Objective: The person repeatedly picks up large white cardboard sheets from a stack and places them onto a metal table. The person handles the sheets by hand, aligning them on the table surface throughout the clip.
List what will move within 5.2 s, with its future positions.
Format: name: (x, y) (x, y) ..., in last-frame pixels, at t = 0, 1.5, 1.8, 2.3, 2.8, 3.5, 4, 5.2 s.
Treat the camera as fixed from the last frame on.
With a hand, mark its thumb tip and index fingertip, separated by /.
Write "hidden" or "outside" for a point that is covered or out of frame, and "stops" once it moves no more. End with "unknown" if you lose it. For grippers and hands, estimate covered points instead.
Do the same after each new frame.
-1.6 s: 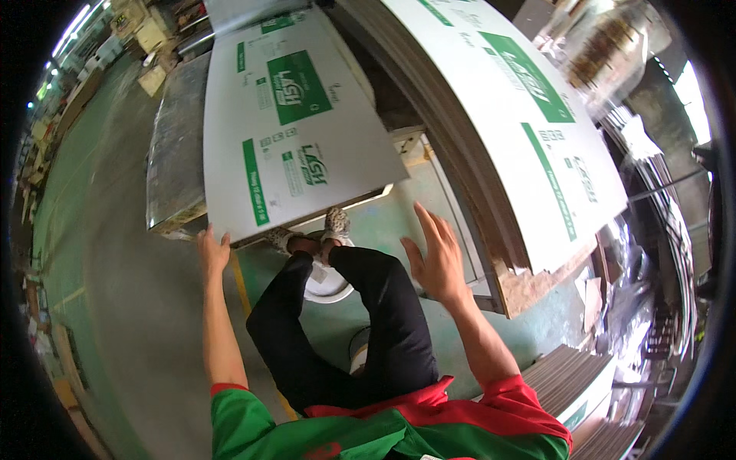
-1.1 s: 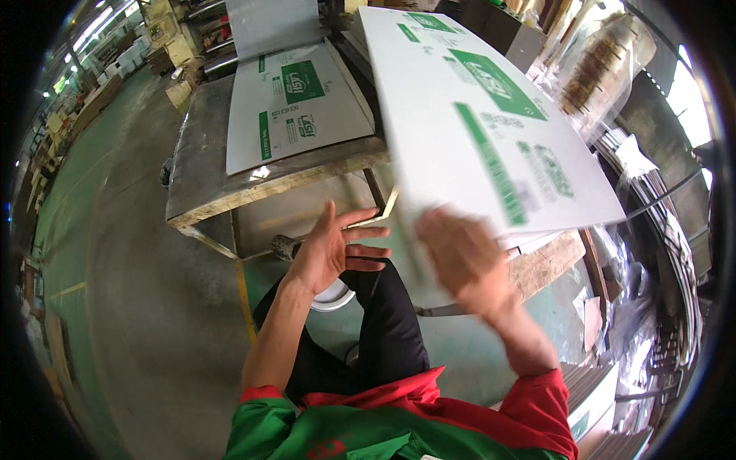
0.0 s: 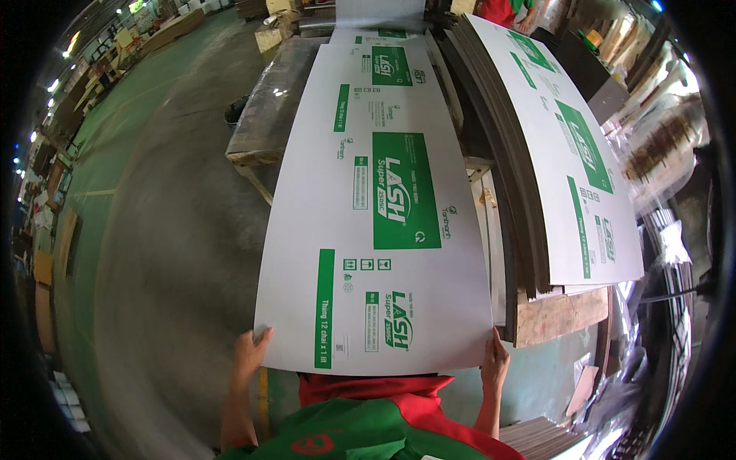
white cardboard sheet with green print: (379, 195) (398, 85) (393, 83) (393, 83) (393, 83) (393, 83) hidden hidden
white cardboard sheet with green print: (569, 149) (569, 149) (566, 140) (486, 208) (388, 197) (386, 181) (386, 197) (418, 209)
white cardboard sheet with green print: hidden hidden hidden (568, 151) (568, 151) (568, 151) (568, 151) (550, 300)
left hand: (269, 329)/(259, 338) (321, 172)/(307, 156) (398, 193)/(396, 193) (345, 309)/(351, 301) (272, 334)/(274, 334) (271, 330)/(270, 325) (287, 306)/(288, 308) (428, 327)/(442, 322)
right hand: (490, 340)/(493, 327) (512, 238)/(531, 213) (559, 228)/(564, 215) (575, 364)/(574, 359) (499, 333)/(506, 316) (495, 340)/(498, 325) (497, 294)/(497, 285) (473, 403)/(484, 392)

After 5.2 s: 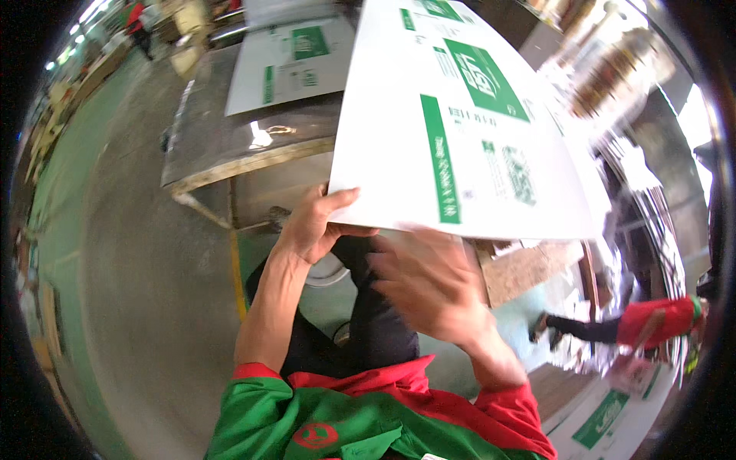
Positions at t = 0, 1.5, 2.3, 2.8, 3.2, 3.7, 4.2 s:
white cardboard sheet with green print: (460, 109) (244, 88) (320, 160) (352, 325) stops
white cardboard sheet with green print: hidden (477, 74) (477, 74) (553, 208) (495, 299) (360, 394) (338, 387)
left hand: (340, 184)/(362, 190) (213, 316)/(207, 304) (263, 266)/(238, 253) (348, 370)/(334, 356) (403, 410)/(405, 396) outside/(292, 459) outside/(277, 455)
right hand: (433, 276)/(436, 248) (446, 275)/(451, 260) (417, 251)/(431, 229) (546, 336)/(556, 330) (517, 412)/(534, 405) (493, 397)/(495, 382) (475, 409)/(477, 394)

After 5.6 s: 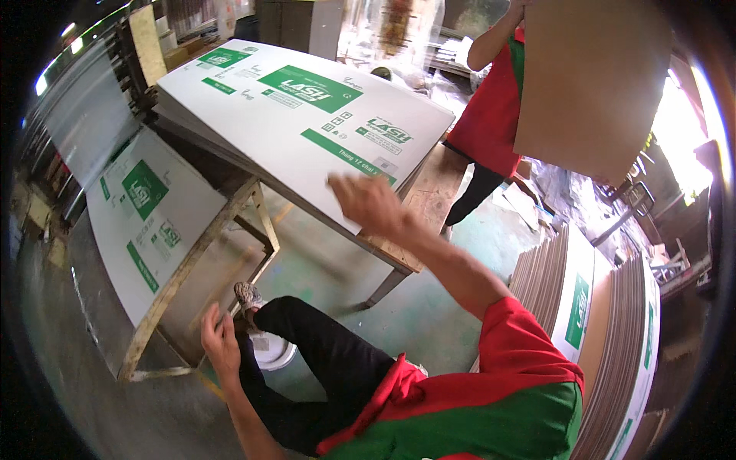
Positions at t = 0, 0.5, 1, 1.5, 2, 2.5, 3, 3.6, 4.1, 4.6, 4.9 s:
white cardboard sheet with green print: (305, 103) (280, 134) (195, 321) (189, 340) (183, 327) (242, 338) (160, 408) stops
white cardboard sheet with green print: hidden hidden hidden hidden (323, 93) (323, 93) (473, 177) (432, 403) (353, 458) (336, 455) (295, 422)
left hand: (225, 313)/(214, 304) (245, 240)/(259, 236) outside/(263, 459) outside (255, 441)/(241, 437) (249, 430)/(234, 431) outside/(348, 455) outside outside outside outside
right hand: (340, 209)/(334, 185) (315, 275)/(298, 250) (412, 277)/(406, 263) (396, 297)/(388, 282) (362, 281)/(359, 270) (361, 307)/(357, 289) (549, 314)/(551, 298) (605, 341)/(605, 326) (485, 381)/(477, 370) (502, 386)/(493, 378) (468, 372)/(460, 362)

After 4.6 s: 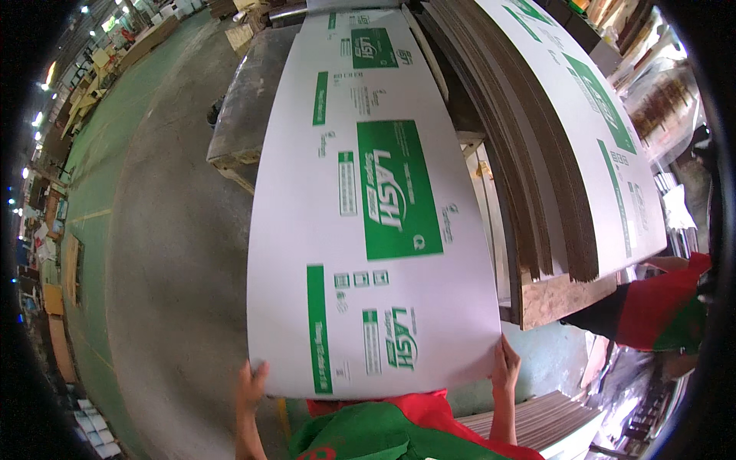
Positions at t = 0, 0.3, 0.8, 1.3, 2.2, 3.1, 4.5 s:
white cardboard sheet with green print: (368, 201) (370, 167) (361, 103) (370, 93) (351, 82) (351, 82) hidden
white cardboard sheet with green print: (592, 121) (592, 121) (592, 121) (592, 121) (523, 226) (359, 204) (385, 451)
white cardboard sheet with green print: hidden hidden hidden hidden hidden (580, 139) (608, 285)
left hand: (265, 362)/(263, 359) (267, 316)/(266, 319) (269, 211)/(267, 215) (306, 178)/(286, 168) (407, 235)/(414, 223) (265, 351)/(268, 356) (534, 420)/(531, 413)
right hand: (498, 345)/(497, 335) (497, 295)/(498, 287) (475, 218)/(479, 217) (470, 202)/(492, 181) (624, 311)/(646, 309) (481, 332)/(478, 319) (577, 396)/(588, 373)

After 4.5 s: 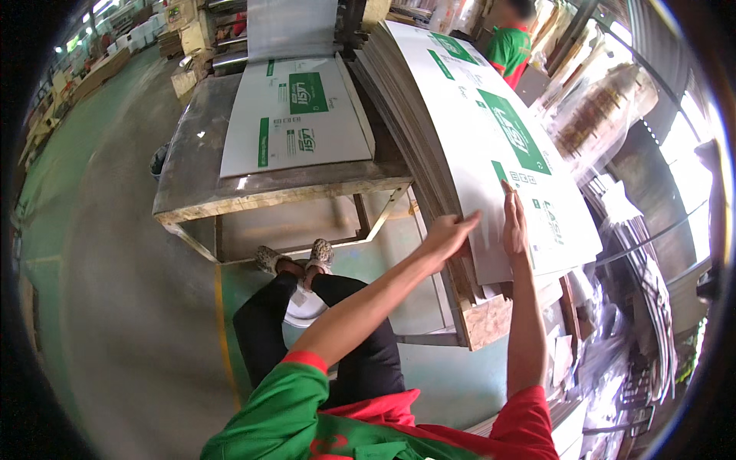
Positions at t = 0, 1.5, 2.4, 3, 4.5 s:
white cardboard sheet with green print: (500, 144) (308, 279) (307, 161) (303, 154) (303, 154)
white cardboard sheet with green print: hidden (515, 163) (515, 163) (523, 144) (309, 267)
left hand: (468, 218)/(468, 232) (244, 431)/(233, 429) (238, 245)/(218, 235) (384, 239)/(378, 224) (232, 415)/(214, 397)
right hand: (515, 212)/(514, 194) (460, 385)/(459, 388) (414, 263)/(430, 241) (553, 250)/(559, 241) (447, 376)/(446, 367)

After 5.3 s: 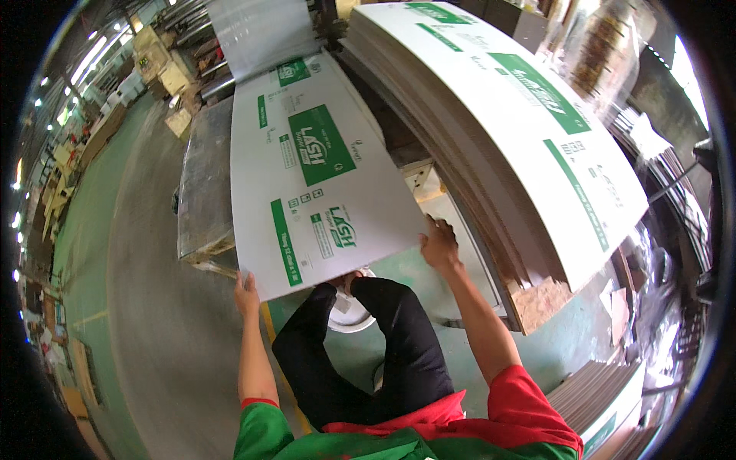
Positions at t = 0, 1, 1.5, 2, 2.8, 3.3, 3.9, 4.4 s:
white cardboard sheet with green print: (311, 167) (239, 150) (239, 150) (239, 150) hidden hidden hidden hidden
white cardboard sheet with green print: (529, 115) (505, 165) (333, 258) (309, 298) (294, 194) (302, 172) stops
white cardboard sheet with green print: hidden hidden (529, 112) (529, 112) (529, 112) (529, 112) (544, 127) (531, 124)
left hand: (254, 276)/(241, 275) (319, 336)/(366, 303) (278, 420)/(278, 408) (276, 435)/(279, 436) (253, 319)/(260, 328) (280, 299)/(270, 290) (438, 303)/(430, 287) (567, 233)/(561, 244)
right hand: (426, 239)/(430, 223) (518, 430)/(524, 429) (529, 329)/(538, 317) (492, 362)/(495, 342) (445, 248)/(445, 238) (515, 265)/(544, 232) (563, 275)/(572, 268) (551, 286)/(560, 274)

